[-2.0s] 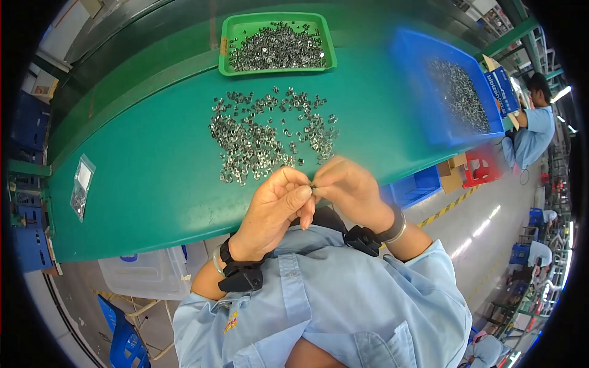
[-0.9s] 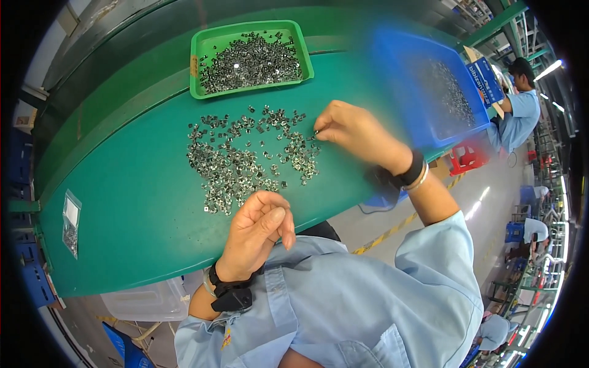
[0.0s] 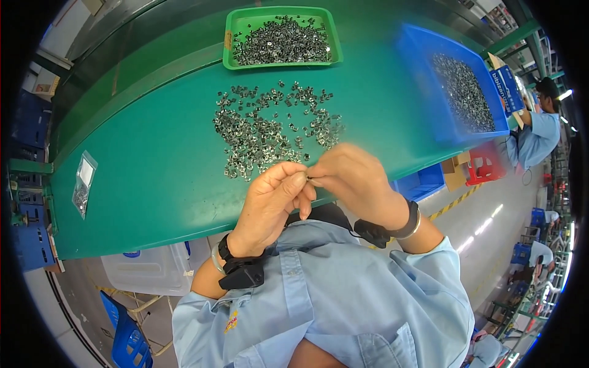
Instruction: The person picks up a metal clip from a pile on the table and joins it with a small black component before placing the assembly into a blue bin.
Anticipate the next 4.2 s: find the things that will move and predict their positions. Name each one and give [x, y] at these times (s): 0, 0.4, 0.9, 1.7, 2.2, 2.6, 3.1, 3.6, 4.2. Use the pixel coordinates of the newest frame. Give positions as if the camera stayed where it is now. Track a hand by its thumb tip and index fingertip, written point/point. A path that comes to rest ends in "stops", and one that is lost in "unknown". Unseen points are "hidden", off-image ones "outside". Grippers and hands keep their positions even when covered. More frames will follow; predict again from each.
small metal clip: [308, 178] [310, 181] [322, 183] [325, 188] hidden hidden hidden hidden hidden
small metal clip: hidden hidden hidden hidden hidden [341, 117] [328, 155] [317, 178] [322, 186]
left hand: [296, 175]/[309, 175] [301, 176]/[309, 177] [312, 177]/[313, 184] [315, 181]/[319, 185] [302, 172]/[314, 168] [305, 181]/[317, 177] [315, 164]/[323, 163] [308, 176]/[317, 178] [313, 184]/[318, 185]
right hand: [316, 182]/[318, 172] [320, 183]/[320, 174] [325, 190]/[329, 179] [326, 192]/[331, 187] [328, 38]/[326, 35] [347, 119]/[343, 112] [335, 162]/[339, 150] [326, 183]/[327, 174] [329, 193]/[330, 185]

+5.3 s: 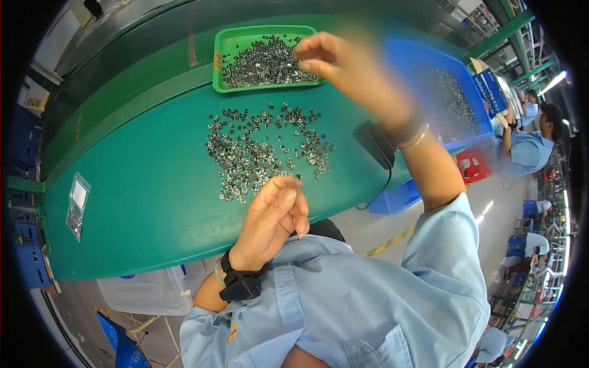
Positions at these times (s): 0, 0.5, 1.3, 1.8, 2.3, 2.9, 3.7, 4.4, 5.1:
small metal clip: hidden [322, 119] [310, 162] [303, 190] [303, 198] [317, 207] hidden hidden hidden
left hand: [286, 190]/[299, 184] [292, 196]/[303, 189] [299, 175]/[305, 170] [293, 188]/[302, 192] [293, 195]/[297, 197] [306, 203]/[310, 207] [281, 191]/[289, 187] [291, 208]/[300, 203] [289, 207]/[297, 202]
right hand: [304, 63]/[304, 56] [330, 123]/[328, 113] [320, 171]/[314, 154] [313, 194]/[312, 183] [309, 204]/[312, 198] [319, 212]/[325, 205] [306, 71]/[306, 66] [282, 94]/[279, 92] [316, 110]/[317, 106]

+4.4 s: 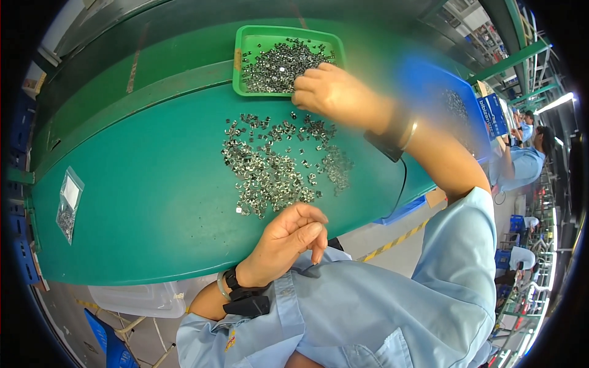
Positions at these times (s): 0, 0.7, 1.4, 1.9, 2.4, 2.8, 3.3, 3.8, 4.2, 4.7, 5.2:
small metal clip: hidden hidden [329, 125] [336, 167] [327, 209] [329, 208] [330, 217] [335, 217] [334, 220] [336, 179] hidden
left hand: [316, 226]/[324, 221] [314, 225]/[321, 219] [312, 223]/[320, 217] [311, 207]/[321, 202] [316, 209]/[324, 207] [319, 208]/[327, 207] [324, 215]/[326, 216] [328, 213]/[330, 215] [324, 214]/[330, 215] [310, 204]/[322, 206] [316, 216]/[327, 216]
right hand: [309, 104]/[306, 101] [340, 124]/[341, 120] [334, 126]/[333, 120] [343, 173]/[346, 162] [337, 213]/[342, 205] [333, 211]/[339, 205] [333, 222]/[339, 215] [338, 221]/[345, 214] [335, 224]/[342, 220] [338, 182]/[343, 175] [363, 135]/[361, 129]

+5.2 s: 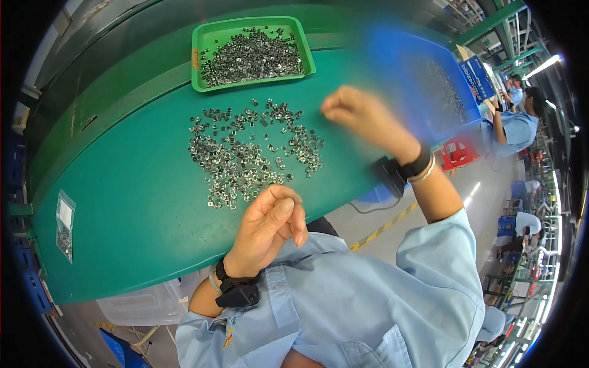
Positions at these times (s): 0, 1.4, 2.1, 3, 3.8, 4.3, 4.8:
small metal clip: hidden [300, 191] [298, 186] [303, 193] [308, 202] stops
left hand: [285, 201]/[298, 199] [289, 192]/[305, 194] [284, 184]/[308, 190] [296, 195]/[301, 190] [298, 200]/[305, 198] [301, 196]/[308, 196] [303, 198]/[305, 201]
right hand: [330, 111]/[328, 105] [314, 198]/[314, 188] [310, 192]/[311, 182] [313, 196]/[314, 187] [313, 207]/[318, 197] [318, 205]/[323, 196] [314, 206]/[320, 201]

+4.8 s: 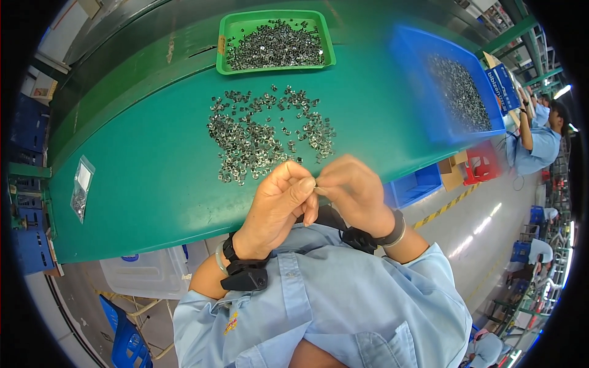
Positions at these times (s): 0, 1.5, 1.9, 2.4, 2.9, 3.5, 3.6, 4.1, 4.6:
small metal clip: hidden [331, 120] [325, 130] [307, 176] [311, 183] [321, 185] [319, 184] [319, 189] hidden
left hand: [305, 178]/[308, 184] [291, 177]/[302, 173] [293, 170]/[303, 167] [297, 176]/[307, 174] [300, 181]/[310, 181] [314, 182]/[314, 187] [311, 179]/[314, 185] [310, 182]/[312, 185] [288, 171]/[299, 169]
right hand: [318, 190]/[323, 184] [337, 121]/[334, 112] [334, 137]/[332, 128] [317, 181]/[316, 170] [316, 188]/[320, 180] [323, 191]/[327, 181] [323, 189]/[328, 181] [319, 192]/[327, 185] [312, 79]/[312, 76]

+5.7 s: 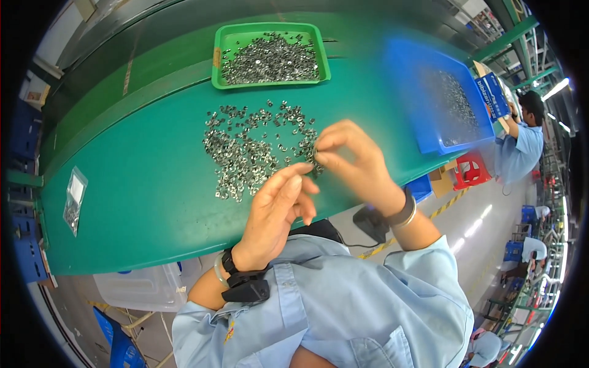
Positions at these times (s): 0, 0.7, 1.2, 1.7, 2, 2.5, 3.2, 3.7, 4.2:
small metal clip: [316, 152] [303, 199] [306, 198] [312, 199] [315, 204] [315, 203] hidden hidden hidden
left hand: [293, 177]/[308, 177] [293, 198]/[302, 198] [297, 197]/[303, 200] [305, 195]/[307, 199] [304, 199]/[309, 203] [307, 199]/[308, 203] [286, 189]/[296, 184] stops
right hand: [320, 159]/[322, 148] [311, 203]/[314, 196] [312, 205]/[315, 199] [318, 202]/[320, 195] [320, 208]/[325, 202] [318, 207]/[323, 201] [313, 128]/[313, 121] [323, 116]/[320, 107] [330, 126]/[328, 117]

